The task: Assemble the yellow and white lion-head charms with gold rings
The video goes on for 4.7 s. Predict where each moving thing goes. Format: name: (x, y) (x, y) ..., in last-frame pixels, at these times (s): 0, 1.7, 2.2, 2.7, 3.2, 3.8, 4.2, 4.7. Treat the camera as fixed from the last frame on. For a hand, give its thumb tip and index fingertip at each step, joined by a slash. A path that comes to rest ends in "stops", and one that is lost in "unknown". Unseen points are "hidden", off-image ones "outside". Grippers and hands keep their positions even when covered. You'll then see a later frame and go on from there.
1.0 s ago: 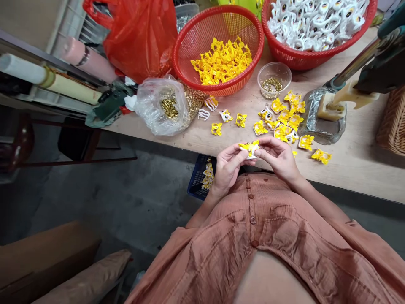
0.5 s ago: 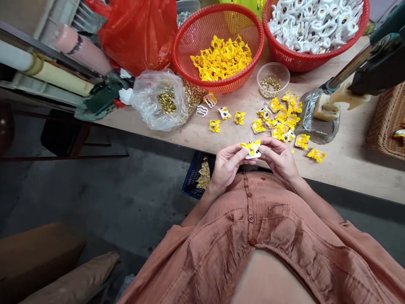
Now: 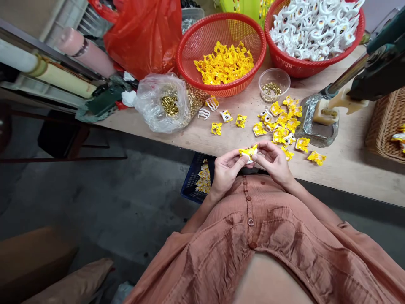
yellow lion-head piece: (241, 121) (241, 121) (241, 121) (242, 121) (243, 117) (249, 137) (249, 137) (250, 141)
white lion-face piece: hidden hidden hidden (285, 37) (271, 114) (254, 131) (265, 142) (251, 150)
left hand: (249, 159)/(249, 150) (177, 145)/(175, 139) (206, 124)/(206, 117) (239, 121)/(245, 118) (251, 124)/(245, 112) (247, 129)/(249, 130) (248, 138)/(249, 133) (247, 143)/(252, 141)
right hand: (250, 157)/(252, 149) (261, 15)/(254, 7) unknown

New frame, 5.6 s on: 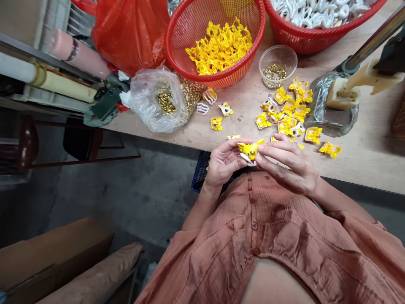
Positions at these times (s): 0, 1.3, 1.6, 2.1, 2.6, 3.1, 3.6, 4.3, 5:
yellow lion-head piece: (251, 149) (250, 150) (248, 152) (248, 152) (247, 154) (247, 154) (246, 155) (252, 156) (258, 161)
white lion-face piece: (247, 159) (247, 159) (245, 161) (246, 161) (246, 163) (245, 164) (246, 165) (257, 160) (261, 165)
left hand: (248, 164)/(246, 144) (239, 151)/(244, 145) (246, 163)/(245, 147) (246, 164)/(246, 148) (245, 165)/(245, 147) (244, 163)/(245, 149) (243, 164)/(244, 150) (254, 168)/(251, 151) (260, 173)/(259, 157)
right hand: (268, 169)/(255, 162) (266, 168)/(253, 161) (267, 173)/(248, 166) (267, 171)/(249, 163) (266, 174)/(251, 165) (264, 174)/(248, 167) (265, 174)/(250, 164) (257, 168)/(260, 146) (263, 166)/(261, 155)

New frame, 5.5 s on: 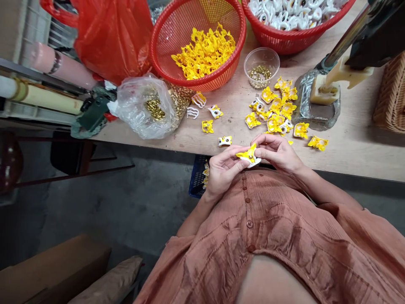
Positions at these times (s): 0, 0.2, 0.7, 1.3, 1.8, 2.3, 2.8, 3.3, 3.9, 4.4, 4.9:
yellow lion-head piece: (248, 154) (246, 151) (254, 157) (257, 161) (268, 163) (271, 164) (274, 167) (275, 168) (270, 162) (266, 168) (261, 164)
white lion-face piece: (254, 160) (253, 157) (258, 162) (262, 168) (272, 170) (276, 173) (280, 177) (281, 174) (274, 170) (271, 174) (268, 170)
left hand: (251, 166)/(248, 150) (249, 162)/(245, 147) (254, 171)/(252, 152) (259, 171)/(262, 159) (271, 171)/(273, 157) (273, 171)/(278, 159) (276, 176)/(283, 164) (276, 179)/(284, 168) (274, 175)/(274, 158) (270, 181)/(271, 166) (265, 176)/(264, 157)
right hand: (253, 156)/(254, 148) (254, 162)/(257, 146) (257, 170)/(263, 156) (264, 173)/(267, 166) (275, 173)/(279, 168) (278, 178)/(282, 173) (283, 180)/(287, 178) (278, 179)/(284, 151) (276, 168)/(277, 159) (271, 172)/(271, 168) (269, 177)/(271, 162)

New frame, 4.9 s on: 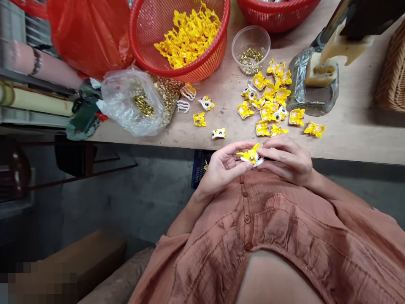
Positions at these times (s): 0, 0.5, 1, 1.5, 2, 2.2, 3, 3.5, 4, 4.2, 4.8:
yellow lion-head piece: (250, 155) (263, 156) (272, 160) (269, 160) (262, 162) (255, 153) (249, 150) (247, 152) (241, 145) (240, 135) (201, 141)
white lion-face piece: (257, 160) (268, 164) (277, 166) (274, 167) (269, 167) (261, 159) (253, 158) (258, 144) (258, 134) (248, 129) (230, 136)
left hand: (255, 167)/(254, 147) (267, 160)/(269, 153) (279, 164)/(278, 156) (273, 165)/(276, 157) (267, 175)/(269, 155) (262, 167)/(259, 145) (248, 158)/(252, 137) (245, 148)/(250, 140) (244, 152)/(242, 139) (243, 142)/(240, 131) (198, 144)/(195, 139)
right hand: (260, 168)/(258, 152) (272, 170)/(272, 162) (279, 174)/(285, 165) (278, 169)/(281, 155) (268, 164)/(269, 159) (263, 159)/(261, 143) (255, 165)/(255, 146) (262, 152)/(265, 132) (264, 145)/(265, 133) (256, 140)/(251, 133) (237, 144)/(237, 146)

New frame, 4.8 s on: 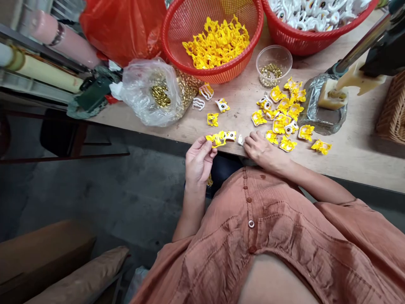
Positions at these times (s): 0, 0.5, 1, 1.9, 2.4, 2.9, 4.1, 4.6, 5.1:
yellow lion-head piece: (216, 139) (245, 143) (243, 131) (206, 140) (218, 142) (236, 143) (237, 153) stops
white lion-face piece: (241, 139) (249, 145) (247, 135) (244, 120) (236, 126) (240, 135) (237, 161) stops
left hand: (214, 141)/(210, 137) (248, 145)/(247, 140) (246, 134)/(242, 129) (203, 139)/(201, 138) (217, 146)/(214, 141) (236, 144)/(234, 138) (233, 164)/(234, 150) stops
right hand: (247, 148)/(245, 150) (248, 139)/(244, 138) (247, 144)/(244, 131) (251, 128)/(249, 132) (238, 124)/(233, 113) (244, 145)/(242, 130) (251, 168)/(238, 156) (251, 171)/(238, 159) (251, 169)/(235, 158)

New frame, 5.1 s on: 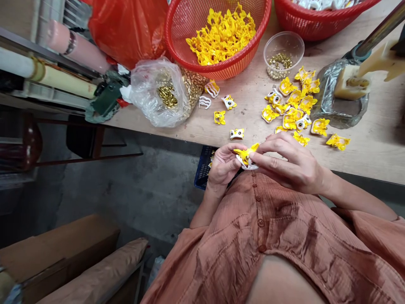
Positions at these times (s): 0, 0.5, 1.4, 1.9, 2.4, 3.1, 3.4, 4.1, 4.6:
yellow lion-head piece: (245, 154) (244, 154) (250, 153) (250, 153) (244, 156) (243, 158) (243, 156) (256, 158) (263, 159)
white lion-face piece: (247, 164) (247, 164) (254, 163) (252, 164) (247, 166) (247, 171) (248, 168) (257, 167) (265, 168)
left hand: (241, 162)/(242, 151) (240, 162)/(240, 152) (246, 158)/(247, 149) (246, 161)/(246, 148) (241, 163)/(243, 152) (239, 164)/(244, 155) (239, 164)/(242, 153) (250, 170)/(251, 154) (259, 169)/(263, 155)
right hand: (263, 169)/(246, 159) (260, 172)/(245, 158) (263, 170)/(250, 156) (263, 170)/(250, 159) (257, 172)/(242, 161) (257, 178)/(238, 166) (258, 175)/(244, 163) (265, 174)/(265, 164) (271, 169)/(274, 164)

